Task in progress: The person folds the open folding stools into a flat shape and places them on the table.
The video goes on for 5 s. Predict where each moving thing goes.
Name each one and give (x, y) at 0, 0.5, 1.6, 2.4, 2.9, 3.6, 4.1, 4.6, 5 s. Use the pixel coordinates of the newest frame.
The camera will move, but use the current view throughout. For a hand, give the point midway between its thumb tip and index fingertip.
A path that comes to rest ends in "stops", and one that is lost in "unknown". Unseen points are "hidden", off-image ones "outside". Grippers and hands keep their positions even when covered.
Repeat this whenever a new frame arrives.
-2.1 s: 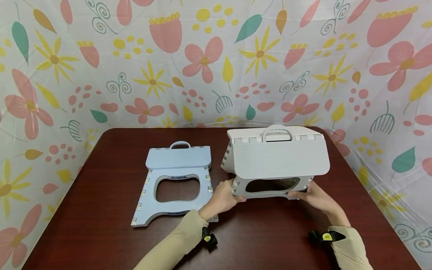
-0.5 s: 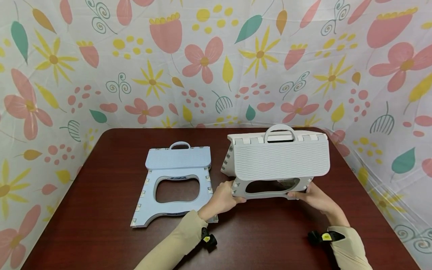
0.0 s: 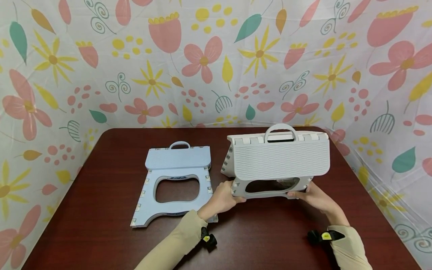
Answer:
right hand: (294, 185) (294, 185) (294, 185) (293, 185) (293, 186) (293, 187) (301, 195) stops

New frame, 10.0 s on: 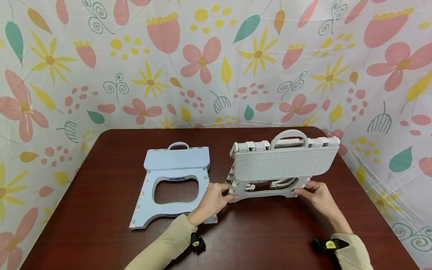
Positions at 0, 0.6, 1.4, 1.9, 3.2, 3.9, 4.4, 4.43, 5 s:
left hand: (246, 194) (245, 194) (245, 195) (243, 194) (245, 185) (244, 186) (244, 188) stops

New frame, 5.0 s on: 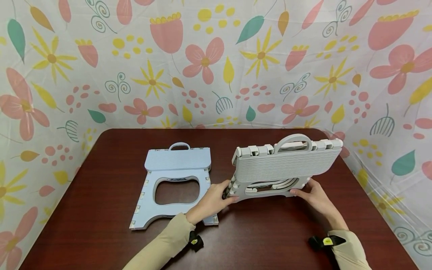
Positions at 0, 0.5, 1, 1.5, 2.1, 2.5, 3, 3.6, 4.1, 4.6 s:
gray folding stool: (281, 170) (281, 169) (281, 169) (280, 169) (278, 167) (278, 165) (274, 162) (271, 161) (269, 159) (268, 158)

